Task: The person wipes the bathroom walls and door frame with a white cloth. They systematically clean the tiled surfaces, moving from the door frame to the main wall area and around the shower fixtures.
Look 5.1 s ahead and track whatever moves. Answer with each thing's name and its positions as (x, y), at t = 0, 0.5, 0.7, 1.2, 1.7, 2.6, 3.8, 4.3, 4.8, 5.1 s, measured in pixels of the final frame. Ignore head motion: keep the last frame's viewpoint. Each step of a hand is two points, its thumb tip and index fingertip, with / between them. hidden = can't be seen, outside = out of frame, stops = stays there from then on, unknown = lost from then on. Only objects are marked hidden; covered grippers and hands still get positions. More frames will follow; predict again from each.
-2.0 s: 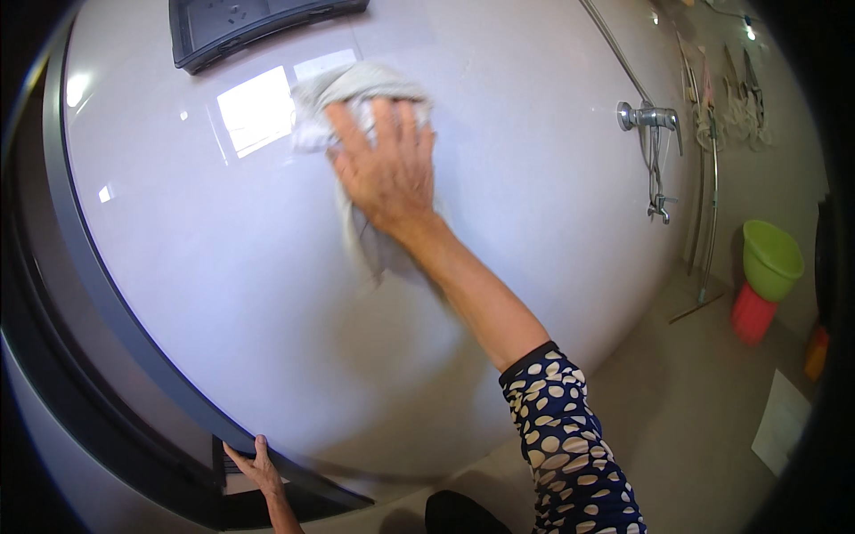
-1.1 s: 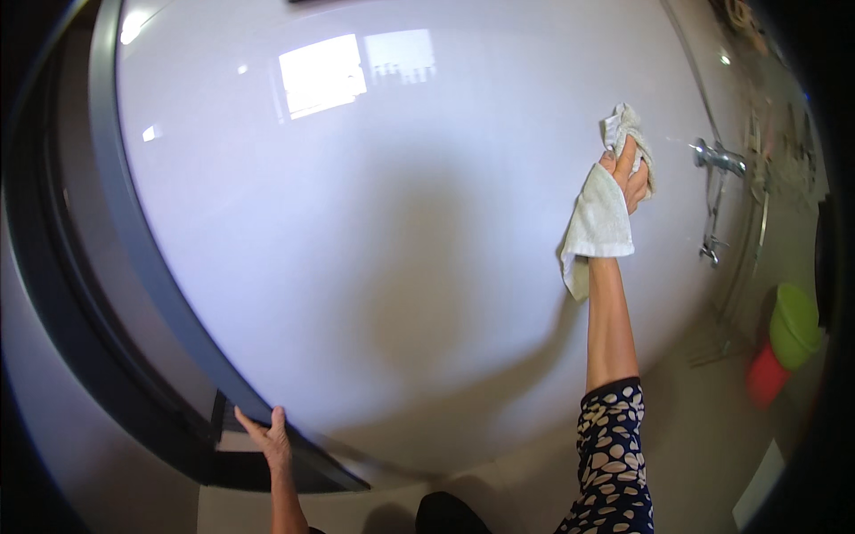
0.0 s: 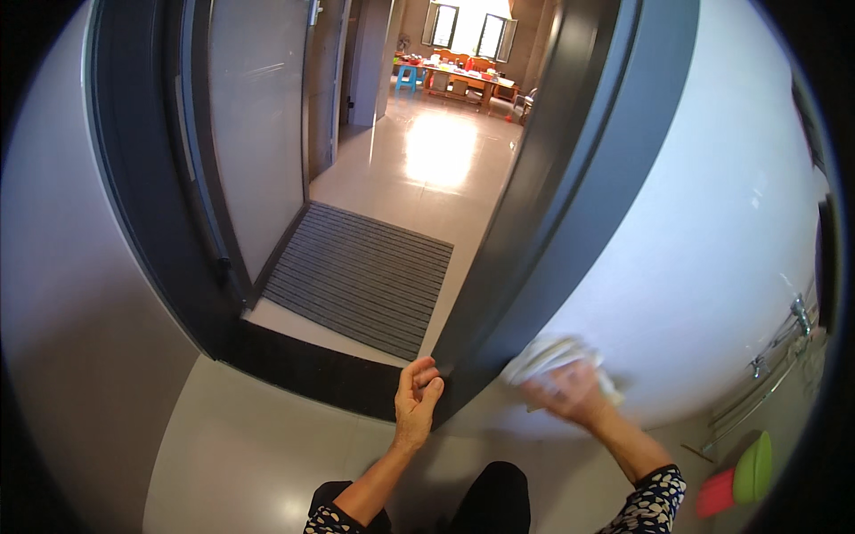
white cloth: (558, 366) (400, 346) (477, 265) (458, 330) (497, 212) (470, 346) (444, 374) (454, 330) (436, 358) (438, 368)
left hand: (447, 384)/(434, 359) (387, 348)/(399, 322) (497, 313)/(480, 253) (483, 376)/(475, 325) (520, 245)/(507, 174) (489, 393)/(478, 341) (464, 409)/(440, 351) (459, 342)/(465, 296) (435, 345)/(439, 333) (450, 366)/(442, 341)
right hand: (538, 391)/(525, 387) (501, 385)/(505, 355) (560, 300)/(597, 240) (557, 332)/(617, 272) (565, 319)/(623, 276) (560, 288)/(609, 252) (559, 286)/(604, 251) (523, 308)/(566, 268) (519, 313)/(566, 275) (524, 306)/(569, 272)

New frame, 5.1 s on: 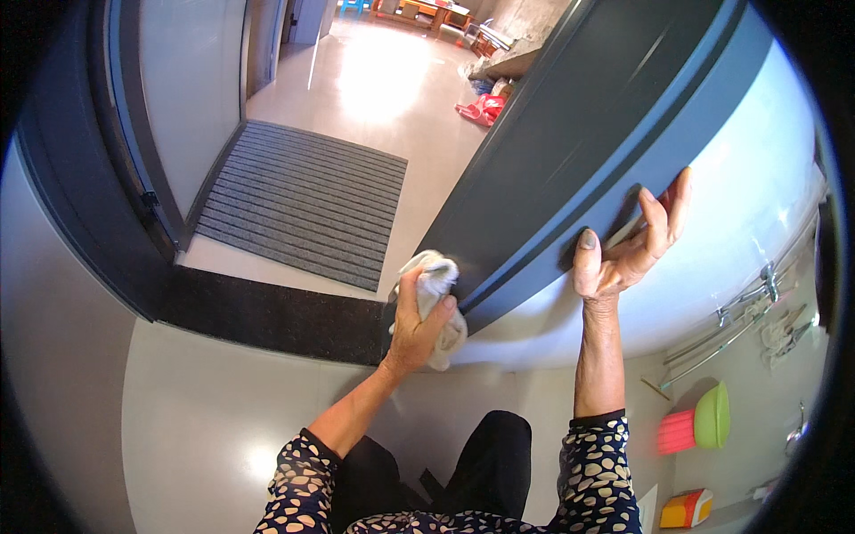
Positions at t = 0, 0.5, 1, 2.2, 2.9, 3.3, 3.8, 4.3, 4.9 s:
white cloth: (433, 302) (446, 292) (604, 302) (680, 140) (668, 153) (642, 180) (72, 138) hidden hidden
left hand: (449, 299)/(434, 267) (482, 321)/(444, 264) (539, 431)/(497, 286) (488, 288)/(461, 252) (79, 300)/(68, 282) unknown
right hand: (588, 225)/(651, 189) (522, 325)/(536, 296) (630, 312)/(670, 276) (649, 163)/(675, 151) (628, 164)/(661, 150) (624, 199)/(636, 180) (92, 151)/(74, 94) unknown

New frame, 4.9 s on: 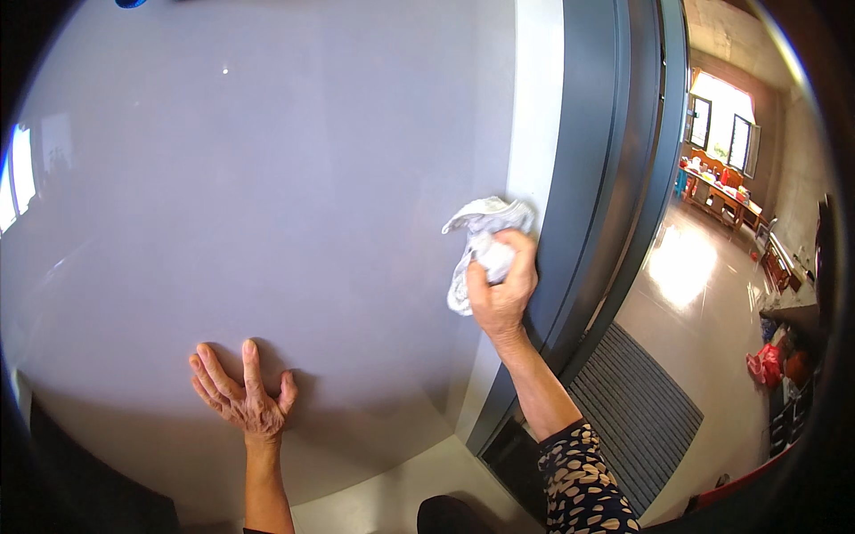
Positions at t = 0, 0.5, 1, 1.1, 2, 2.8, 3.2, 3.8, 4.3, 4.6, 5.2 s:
white cloth: (486, 246) (444, 162) (309, 281) (315, 287) (358, 271) (198, 192) (415, 63) (325, 275) (427, 164) (256, 310) (264, 182)
right hand: (479, 259)/(494, 229) (459, 177)/(469, 127) (293, 309)/(276, 299) (307, 305)/(293, 296) (342, 288)/(331, 263) (210, 197)/(173, 173) (424, 71)/(412, 19) (336, 272)/(302, 265) (424, 185)/(414, 139) (272, 326)/(245, 315) (281, 197)/(252, 145)

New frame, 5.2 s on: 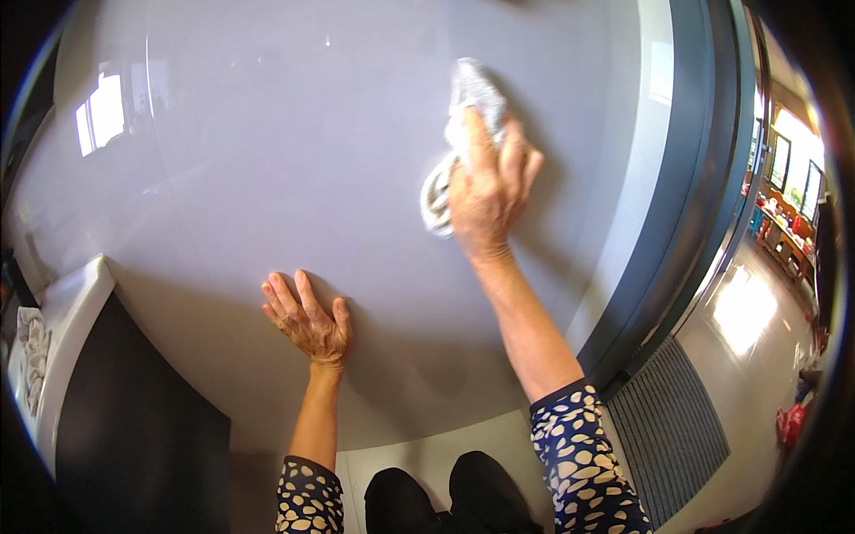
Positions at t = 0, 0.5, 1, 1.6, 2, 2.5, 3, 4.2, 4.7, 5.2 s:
white cloth: (468, 140) (358, 141) (544, 110) (207, 213) (265, 139) (565, 148) (580, 280) (575, 330) (602, 236) (567, 309)
left hand: (339, 297)/(298, 272) (338, 299)/(298, 274) (347, 298)/(306, 273) (358, 310)/(325, 286) (343, 300)/(303, 275) (331, 300)/(291, 273) (329, 297)/(289, 272) (332, 296)/(292, 270) (328, 297)/(286, 270) (327, 297)/(285, 271)
right hand: (473, 154)/(468, 111) (366, 143)/(340, 126) (545, 111)/(556, 74) (207, 225)/(202, 210) (257, 147)/(242, 131) (561, 163)/(573, 126) (573, 285)/(592, 263) (566, 338)/(570, 328) (606, 241)/(613, 220) (557, 315)/(579, 301)

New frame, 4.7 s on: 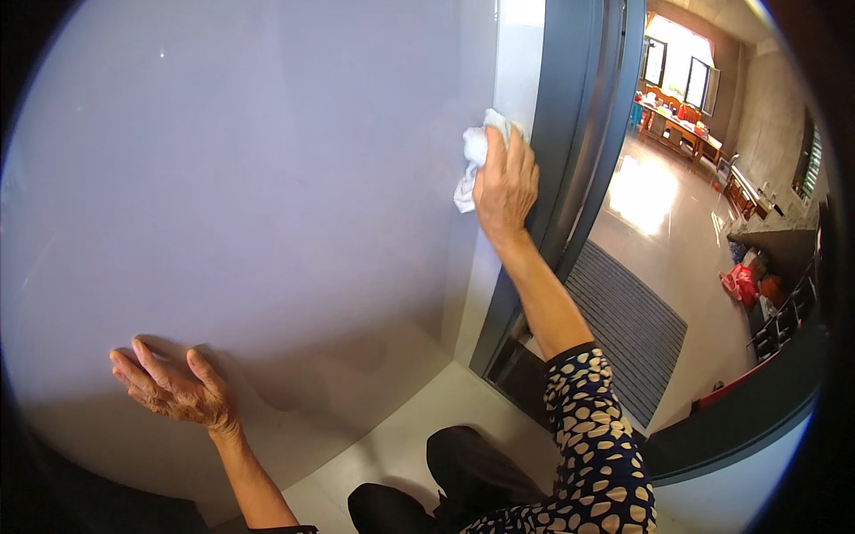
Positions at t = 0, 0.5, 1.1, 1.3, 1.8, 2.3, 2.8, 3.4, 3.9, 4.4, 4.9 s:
white cloth: (484, 158) (465, 250) (378, 281) (448, 242) (422, 264) (468, 262) (262, 232) (202, 237) (123, 113) (131, 328) (146, 279)
left hand: (186, 351)/(133, 340) (185, 352)/(131, 343) (188, 352)/(134, 340) (190, 352)/(135, 341) (195, 348)/(140, 337) (192, 348)/(141, 336) (201, 345)/(149, 333) (197, 348)/(143, 352) (188, 372)/(141, 376) (178, 396)/(150, 396) (201, 263)/(142, 260)
right hand: (490, 162)/(493, 136) (456, 260)/(476, 237) (379, 294)/(384, 263) (449, 260)/(464, 221) (430, 271)/(433, 238) (510, 228)/(466, 215) (243, 290)/(214, 265) (202, 278)/(178, 275) (145, 152)/(82, 119) (184, 359)/(117, 352) (209, 173)/(197, 113)

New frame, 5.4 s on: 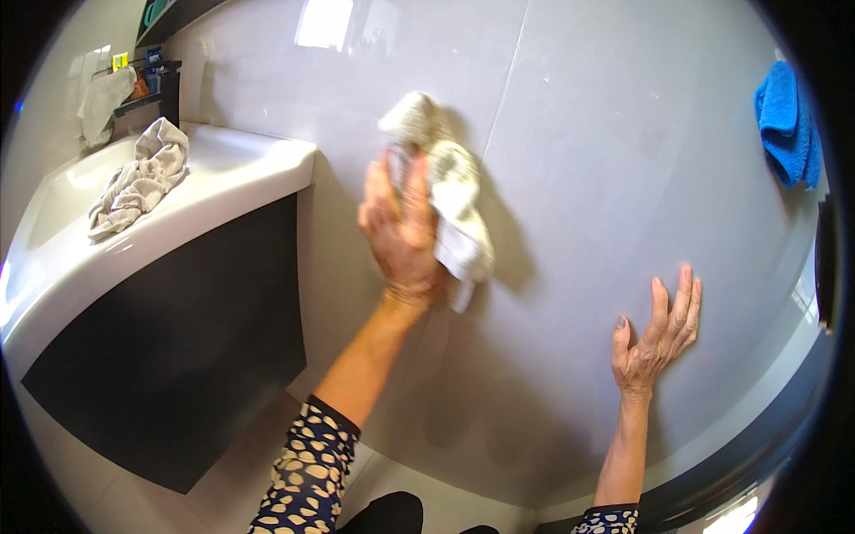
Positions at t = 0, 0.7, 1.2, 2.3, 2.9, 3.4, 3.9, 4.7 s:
white cloth: (438, 190) (549, 204) (347, 220) (411, 275) (335, 353) (325, 413) (319, 282) (363, 430)
left hand: (427, 197)/(417, 155) (557, 229)/(559, 179) (370, 233)/(326, 204) (467, 296)/(440, 259) (363, 357)/(333, 340) (313, 397)/(304, 402) (349, 284)/(321, 260) (352, 408)/(341, 419)
right hand: (631, 312)/(660, 275) (625, 311)/(659, 274) (628, 313)/(657, 274) (623, 309)/(643, 268) (633, 307)/(647, 272) (636, 310)/(654, 278) (636, 312)/(655, 279) (633, 311)/(647, 272)

